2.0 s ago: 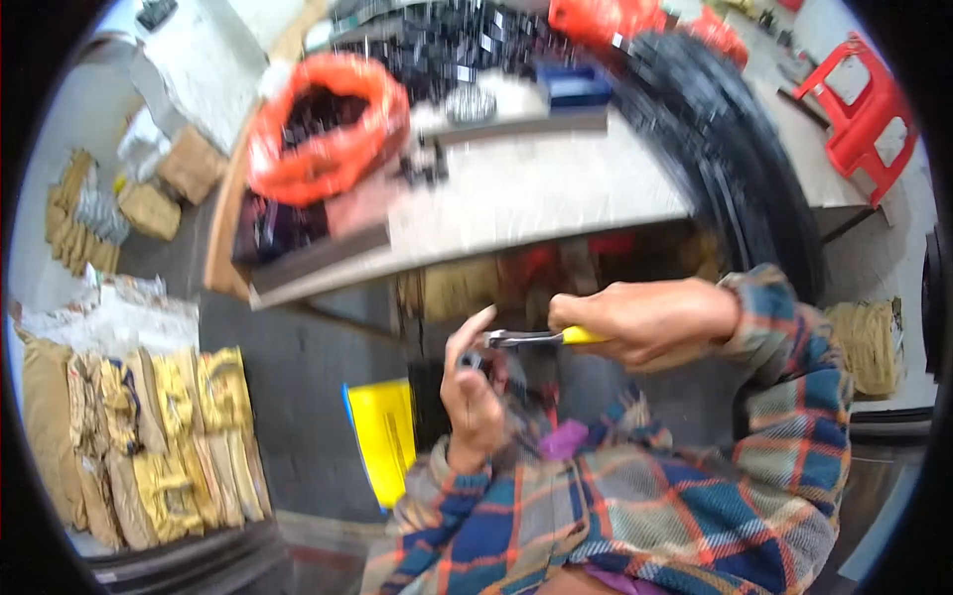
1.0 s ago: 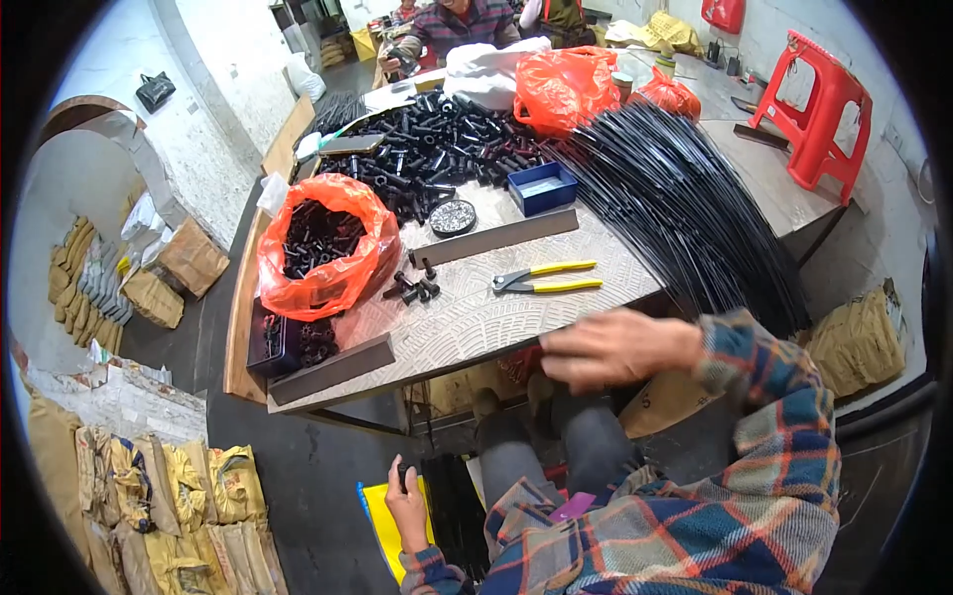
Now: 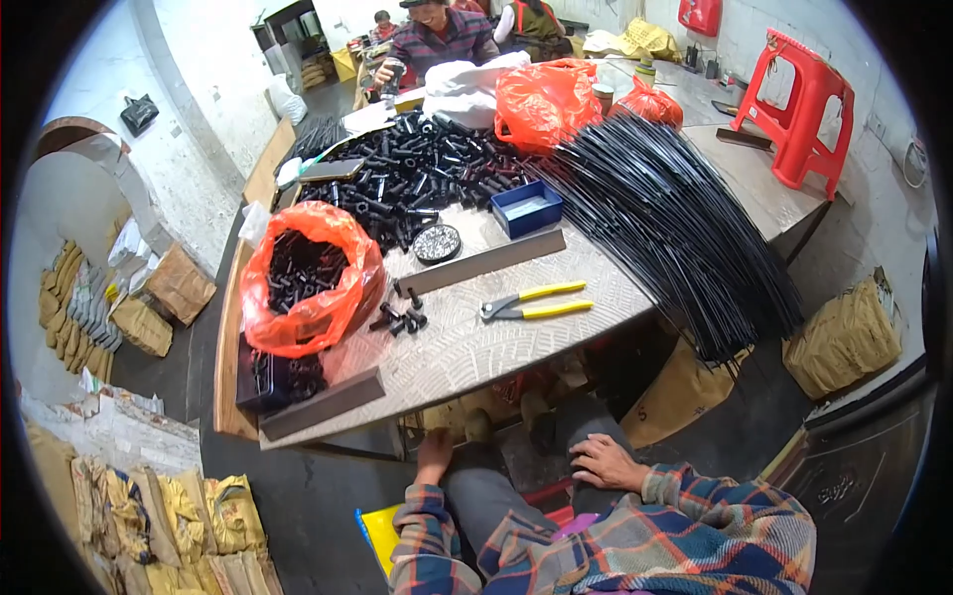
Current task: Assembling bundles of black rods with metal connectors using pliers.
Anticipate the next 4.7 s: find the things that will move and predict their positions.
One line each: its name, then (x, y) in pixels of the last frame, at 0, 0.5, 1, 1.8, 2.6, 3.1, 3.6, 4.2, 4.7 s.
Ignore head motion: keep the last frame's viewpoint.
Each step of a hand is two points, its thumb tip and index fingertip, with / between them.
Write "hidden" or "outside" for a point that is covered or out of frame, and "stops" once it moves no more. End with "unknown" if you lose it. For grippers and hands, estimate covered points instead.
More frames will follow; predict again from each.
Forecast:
left hand: (450, 435)/(447, 432) (473, 454)/(472, 447) (483, 481)/(478, 471) (471, 472)/(465, 457) (454, 460)/(445, 444) (431, 450)/(443, 452) (431, 428)/(437, 439) (458, 423)/(451, 436) (471, 439)/(468, 436)
right hand: (579, 477)/(578, 465) (603, 461)/(602, 457) (599, 460)/(597, 457) (598, 461)/(596, 458) (583, 473)/(582, 469) (492, 443)/(493, 435) (502, 433)/(503, 446) (565, 458)/(564, 451) (567, 449)/(563, 443)

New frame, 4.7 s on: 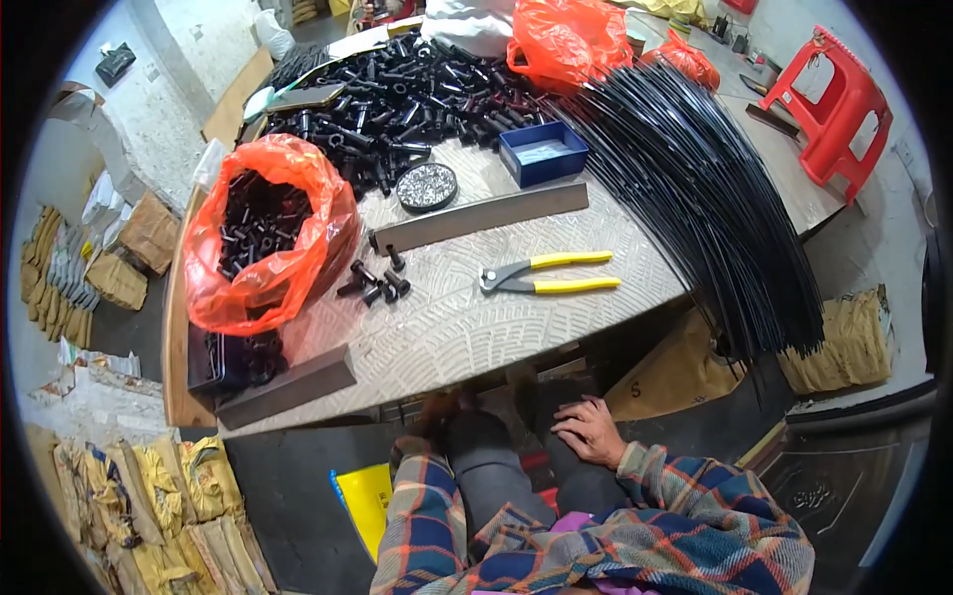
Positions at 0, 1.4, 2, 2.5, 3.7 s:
left hand: (452, 405)/(449, 400) (469, 399)/(462, 402) (473, 393)/(466, 391) (469, 392)/(458, 400) (448, 429)/(451, 432)
right hand: (563, 435)/(559, 429) (578, 426)/(574, 421) stops

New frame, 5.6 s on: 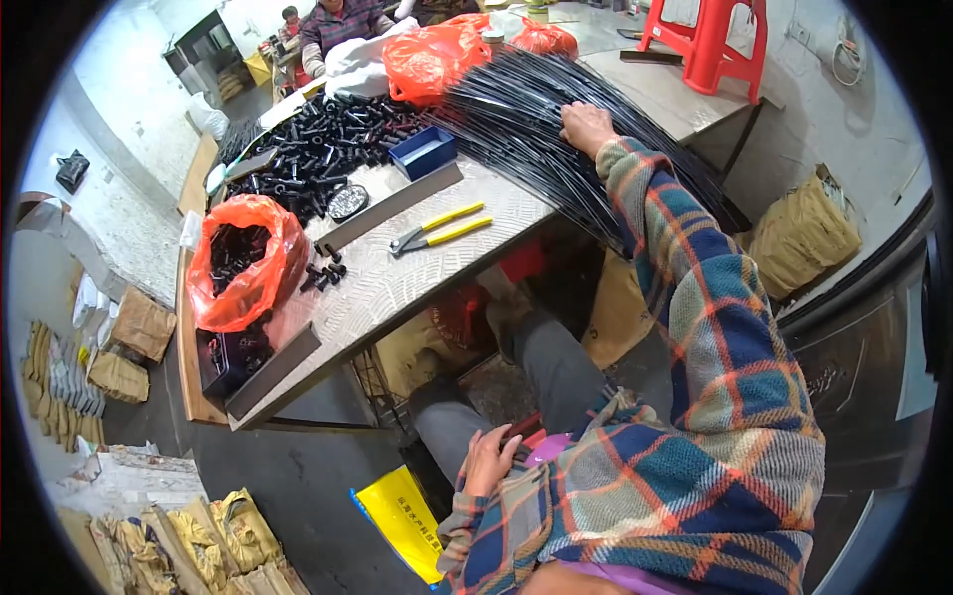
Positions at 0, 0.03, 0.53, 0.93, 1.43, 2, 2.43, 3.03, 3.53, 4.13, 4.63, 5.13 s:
bundle of black rods: (584, 131) (583, 130) (580, 114) (572, 101) (525, 0) (443, 73) (394, 138) (398, 215) (395, 208) (277, 236) (393, 181) (378, 189)
left hand: (523, 440)/(514, 427) (521, 437)/(513, 425) (571, 277)/(572, 241) (587, 168)/(567, 123) (589, 179)/(575, 134) unknown
right hand: (563, 130)/(568, 120) (562, 132)/(569, 121) (556, 109)/(568, 105) (549, 91)/(561, 93) outside (420, 73)/(431, 73) (399, 160)/(396, 137) (431, 258)/(425, 264) (401, 202)/(389, 223) (469, 112)/(455, 135) (400, 157)/(404, 184) (395, 194)/(388, 194)

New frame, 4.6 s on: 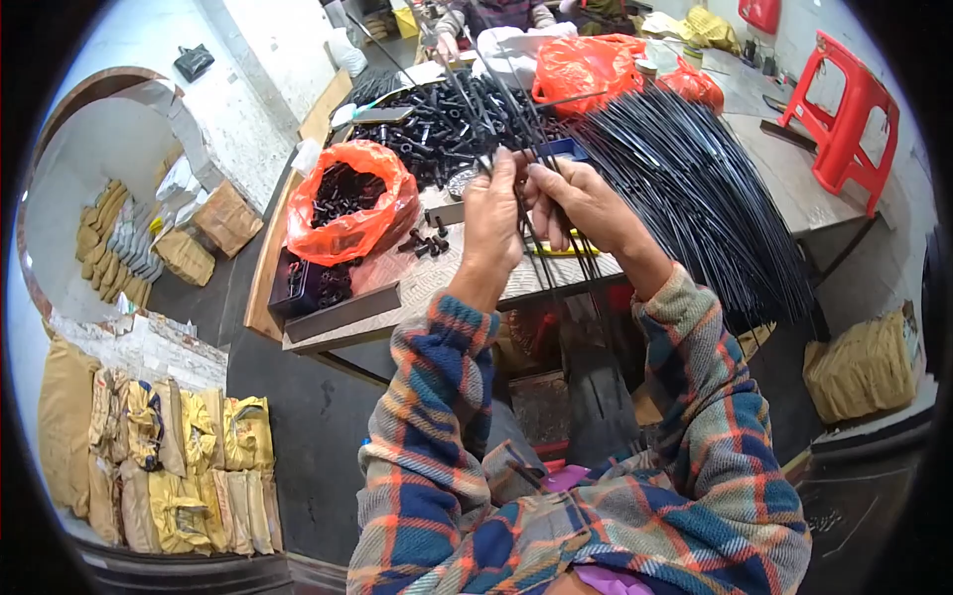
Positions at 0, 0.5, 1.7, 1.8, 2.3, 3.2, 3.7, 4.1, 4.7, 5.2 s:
bundle of black rods: (524, 186) (508, 189) (508, 181) (510, 183) (510, 196) (501, 209) (473, 189) (502, 203) (481, 257) (508, 224)
single black rod: hidden hidden hidden hidden hidden (558, 152) (693, 170) hidden hidden hidden
left hand: (501, 148)/(528, 159) (504, 154)/(518, 168) (485, 150)/(512, 148) (488, 150)/(515, 147) (500, 167)/(512, 142) (506, 170)/(510, 158) (483, 163)/(495, 151) (507, 171)/(507, 158) (477, 228)/(483, 209) (527, 237)/(540, 234)
right hand: (537, 167)/(534, 193) (522, 199)/(515, 196) (514, 184)/(532, 180) (515, 193)/(532, 191) (523, 206)/(525, 217) (552, 145)/(556, 159) (675, 169)/(688, 165) (512, 235)/(504, 248) (515, 286)/(493, 297) (555, 259)/(528, 262)

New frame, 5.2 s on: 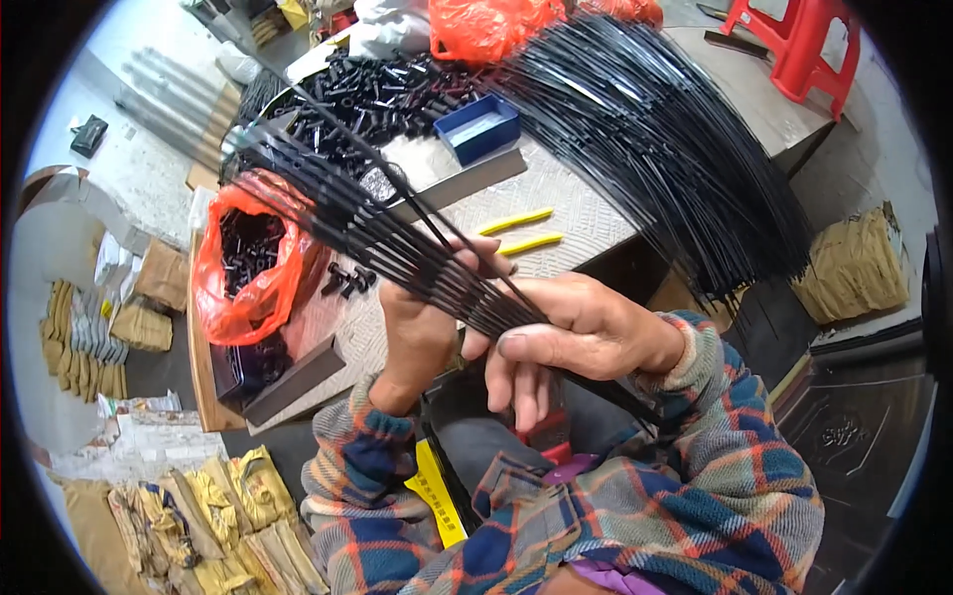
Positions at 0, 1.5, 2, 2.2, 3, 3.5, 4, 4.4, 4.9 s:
bundle of black rods: (432, 275) (449, 203) (438, 295) (451, 299) (459, 289) (456, 286) (453, 290) stops
thin metal wire: hidden hidden hidden hidden hidden (471, 131) (432, 183) stops
left hand: (464, 272)/(481, 258) (435, 161)/(444, 141) (446, 304)/(458, 249) (478, 316)/(496, 304) (489, 335)/(475, 271) (484, 323)/(469, 270) (463, 313)/(461, 267) (488, 329)/(463, 269) (487, 327)/(461, 265)
right hand: (513, 337)/(475, 345) (489, 287)/(469, 286) (480, 366)/(468, 375) (511, 356)/(512, 345) (523, 170)/(523, 152) (483, 126)/(482, 122) (443, 173)/(436, 174) (463, 168)/(443, 168) (463, 167)/(442, 168)

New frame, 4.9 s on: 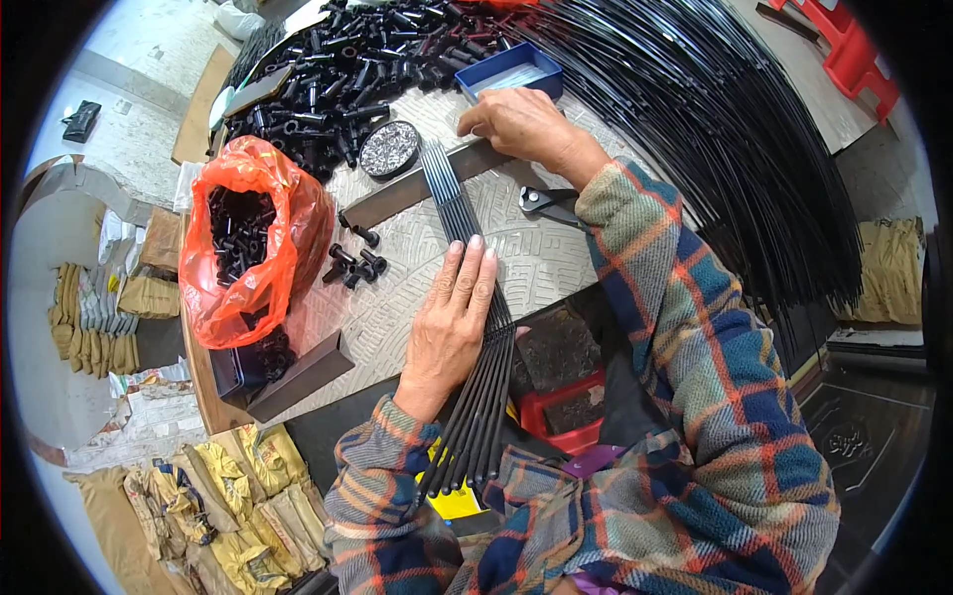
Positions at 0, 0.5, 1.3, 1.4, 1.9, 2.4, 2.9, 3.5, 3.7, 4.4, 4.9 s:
bundle of black rods: (482, 290) (483, 290) (482, 289) (484, 289) (485, 284) (489, 282) (494, 306) (509, 282) (515, 295) (491, 312) (491, 313)
thin metal wire: (456, 140) (456, 139) (445, 141) (442, 140) (440, 137) (445, 141) hidden hidden hidden (441, 157) (428, 161)
left hand: (519, 325)/(491, 254) (515, 323)/(487, 255) (512, 321)/(481, 250) (510, 320)/(483, 249) (477, 298)/(489, 247) (495, 310)/(490, 245) (534, 348)/(495, 265) (553, 330)/(501, 250) (547, 340)/(498, 266) (531, 349)/(490, 268) (531, 348)/(490, 268)
right hand: (493, 128)/(466, 128) (480, 130)/(466, 130) (466, 127)/(451, 130) (465, 127)/(450, 130) (456, 133)/(442, 125) (457, 123)/(449, 122) (517, 68)/(511, 65) (492, 89)/(480, 90) (503, 112)/(490, 108) (478, 130)/(467, 136) (454, 137)/(444, 138)

